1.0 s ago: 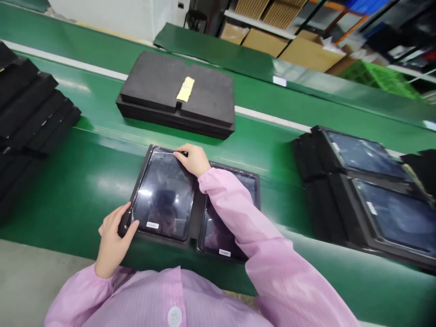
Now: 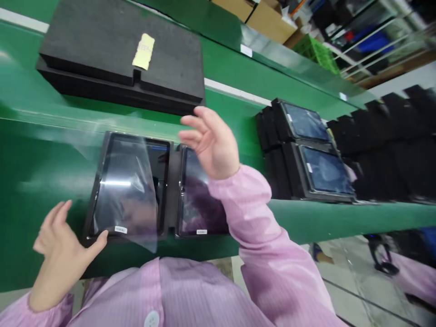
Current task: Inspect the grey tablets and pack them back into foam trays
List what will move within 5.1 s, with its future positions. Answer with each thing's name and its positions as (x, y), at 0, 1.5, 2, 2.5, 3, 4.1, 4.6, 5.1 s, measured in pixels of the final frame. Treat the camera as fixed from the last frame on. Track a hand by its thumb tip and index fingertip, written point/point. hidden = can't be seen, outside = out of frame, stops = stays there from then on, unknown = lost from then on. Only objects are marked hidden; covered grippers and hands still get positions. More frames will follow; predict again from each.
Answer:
grey tablet with protective film: (131, 186) (131, 186) (135, 181) (135, 183) (111, 184) hidden (184, 140) (221, 191)
grey tablet with protective film: (201, 198) (201, 198) (208, 193) (209, 203) (151, 186) (154, 184) (183, 183) (206, 205)
left hand: (104, 223)/(74, 197) (182, 223)/(175, 191) (146, 200)/(107, 180) (130, 193)/(97, 182) (109, 189)/(98, 179) (143, 199)/(124, 162) (145, 185)/(136, 171) (143, 168)/(159, 114)

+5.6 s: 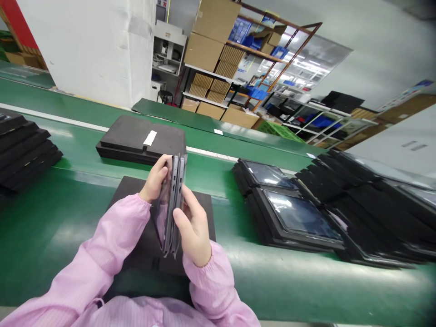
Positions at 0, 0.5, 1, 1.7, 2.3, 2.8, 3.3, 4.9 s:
grey tablet with protective film: (178, 202) (171, 208) (173, 210) (179, 210) (178, 217) (165, 189) (168, 188) (183, 208)
grey tablet with protective film: (168, 203) (163, 210) (164, 212) (170, 212) (166, 214) (158, 191) (161, 190) (169, 209)
right hand: (174, 207)/(174, 178) (173, 210)/(172, 182) (175, 212)/(171, 184) (171, 217)/(174, 182) (163, 246)/(164, 198) (155, 251)/(154, 209) (155, 254)/(155, 214) (170, 214)/(168, 200)

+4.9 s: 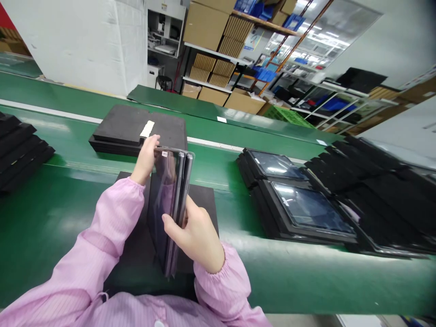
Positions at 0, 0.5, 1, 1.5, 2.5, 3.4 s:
grey tablet with protective film: (183, 207) (164, 219) (165, 216) (171, 212) (175, 218) (175, 189)
grey tablet with protective film: (168, 209) (155, 220) (155, 217) (160, 215) (164, 220) (166, 191)
left hand: (156, 133)/(163, 139) (143, 125)/(156, 156) (135, 140)/(166, 163) (148, 144)/(175, 160) unknown
right hand: (168, 216)/(166, 200) (160, 246)/(158, 194) (141, 300)/(163, 190) (165, 262)/(167, 189) (161, 280)/(161, 222) (175, 231)/(173, 226)

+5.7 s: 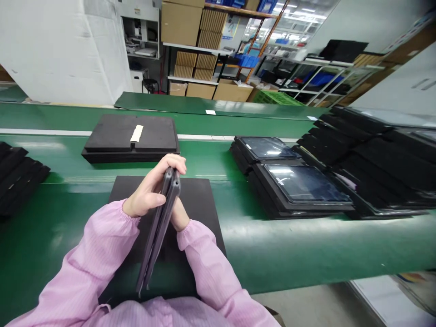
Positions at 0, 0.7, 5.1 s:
grey tablet with protective film: (163, 227) (155, 195) (185, 201)
grey tablet with protective film: (154, 227) hidden (148, 203)
left hand: (169, 202)/(182, 174) (146, 218)/(148, 198) (128, 207)/(135, 201)
right hand: (165, 191)/(160, 191) (183, 190)/(184, 193) (163, 217)/(161, 206)

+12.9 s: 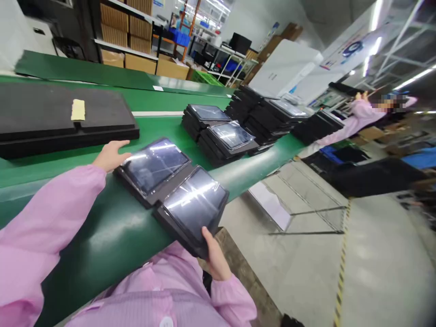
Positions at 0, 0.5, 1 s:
black foam tray holding two tablets: (174, 184) (161, 180) (141, 189)
left hand: (134, 160)/(131, 149) (124, 189)/(121, 182) (125, 152)/(123, 159)
right hand: (199, 227)/(191, 232) (200, 205)/(199, 214) (116, 276)/(122, 279)

